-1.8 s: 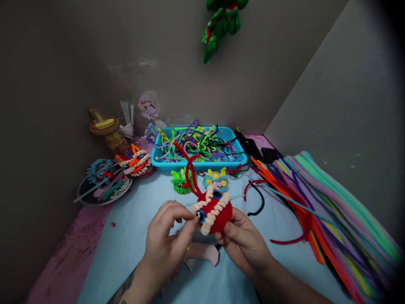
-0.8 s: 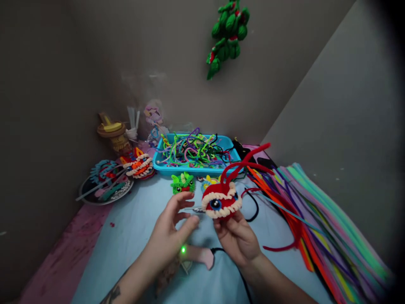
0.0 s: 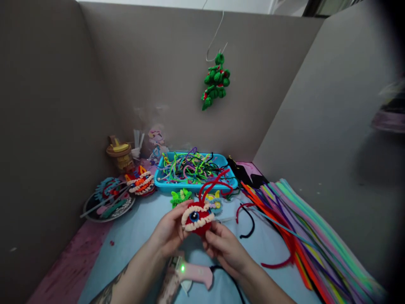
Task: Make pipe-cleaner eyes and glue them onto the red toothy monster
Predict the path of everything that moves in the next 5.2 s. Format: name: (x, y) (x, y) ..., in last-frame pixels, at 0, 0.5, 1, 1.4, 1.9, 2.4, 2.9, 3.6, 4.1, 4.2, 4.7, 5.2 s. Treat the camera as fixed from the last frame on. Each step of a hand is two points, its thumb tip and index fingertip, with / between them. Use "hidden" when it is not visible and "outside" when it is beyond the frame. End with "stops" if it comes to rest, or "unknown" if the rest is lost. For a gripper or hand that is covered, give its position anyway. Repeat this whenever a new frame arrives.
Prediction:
red toothy pipe-cleaner monster: (197, 219) (201, 229) (201, 232) (201, 232) (201, 232) (200, 233) (168, 215) (151, 210) (174, 220) (182, 224) (188, 222) (171, 211)
pink hot glue gun: (182, 272) (182, 272) (182, 272) (182, 272) (182, 272) (182, 272) (182, 272) (188, 250) (228, 224) (226, 225) (224, 224) (232, 219)
left hand: (190, 208)/(193, 202) (201, 213)/(198, 204) (202, 216)/(199, 208) (202, 215)/(198, 208) (201, 215)/(198, 208) (200, 216)/(197, 208) (164, 202)/(170, 198) (129, 199)/(155, 193) (175, 240)/(170, 199) (180, 242)/(178, 203) (183, 230)/(181, 206) (171, 216)/(169, 200)
right hand: (205, 233)/(203, 233) (222, 241)/(212, 231) (220, 243)/(211, 236) (220, 242)/(211, 235) (219, 244)/(210, 237) (223, 245)/(213, 234) (216, 244)/(221, 254) (198, 269)/(192, 255) (217, 230)/(218, 225) (217, 230)/(217, 226) (220, 226)/(213, 225) (226, 228)/(218, 222)

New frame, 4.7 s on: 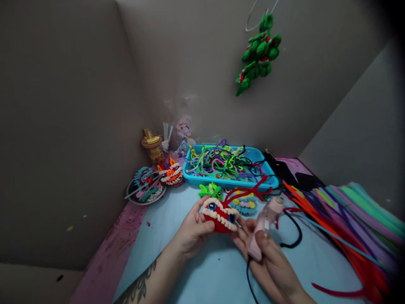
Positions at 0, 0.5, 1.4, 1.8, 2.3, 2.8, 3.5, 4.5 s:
red toothy pipe-cleaner monster: (220, 216) (201, 203) (200, 201) (202, 202) (206, 205) (206, 205) (207, 205) (213, 212)
pink hot glue gun: (265, 225) (277, 222) (257, 214) (252, 211) (253, 213) (251, 218) (254, 219) (261, 214)
left hand: (215, 224)/(211, 198) (203, 208)/(198, 191) (195, 204)/(193, 190) (197, 205)/(196, 191) (202, 206)/(201, 192) (202, 206)/(201, 192) (202, 206)/(201, 192) (217, 223)/(204, 194)
right hand: (259, 227)/(248, 224) (268, 231)/(255, 222) (255, 227)/(271, 204) (259, 226)/(270, 204) (253, 229)/(270, 205) (250, 234)/(268, 210) (252, 234)/(270, 209) (262, 226)/(284, 207)

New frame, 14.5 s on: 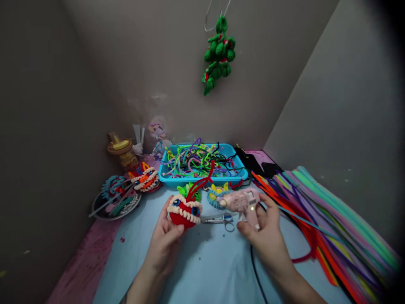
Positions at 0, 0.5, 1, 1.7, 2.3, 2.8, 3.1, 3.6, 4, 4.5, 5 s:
red toothy pipe-cleaner monster: (184, 212) (37, 210) (117, 207) (191, 210) (189, 208) (189, 209) (193, 211) (202, 216) (202, 217) (194, 211) (190, 209)
pink hot glue gun: (245, 203) (173, 238) (149, 241) (119, 244) stops
left hand: (183, 223)/(174, 197) (50, 233)/(18, 195) (125, 224)/(107, 202) (191, 217)/(182, 198) (191, 218)/(177, 198) (190, 219)/(178, 199) (192, 220)/(180, 200) (203, 227)/(189, 202) (204, 228)/(189, 202) (195, 221)/(181, 199) (190, 218)/(178, 199)
right hand: (239, 219)/(255, 196) (175, 268)/(170, 235) (155, 256)/(149, 250) (214, 231)/(211, 234) (214, 229)/(209, 231) (208, 235)/(207, 239) (219, 224)/(215, 224) (223, 222)/(220, 222) (224, 222)/(220, 223) (223, 222)/(219, 223) (208, 230)/(206, 232)

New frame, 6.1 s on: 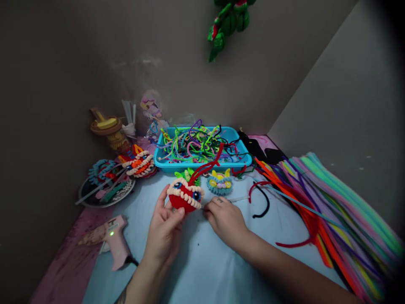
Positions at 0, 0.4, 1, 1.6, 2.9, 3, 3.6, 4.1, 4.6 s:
red toothy pipe-cleaner monster: (184, 196) (185, 196) (186, 197) (186, 197) (198, 204) (198, 204) (199, 204) (197, 204) (196, 202)
left hand: (185, 206)/(171, 185) (185, 207)/(172, 185) (186, 208)/(172, 185) (185, 208)/(172, 186) (197, 216)/(186, 190) (198, 216)/(186, 189) (198, 217)/(186, 190) (198, 216)/(184, 190) (195, 213)/(182, 189)
right hand: (208, 211)/(206, 213) (202, 210)/(201, 212) (210, 210)/(208, 212) (212, 210)/(210, 212) (223, 210)/(218, 212) (222, 210)/(218, 212) (224, 209)/(218, 212) (223, 214)/(217, 210) (220, 220)/(213, 206)

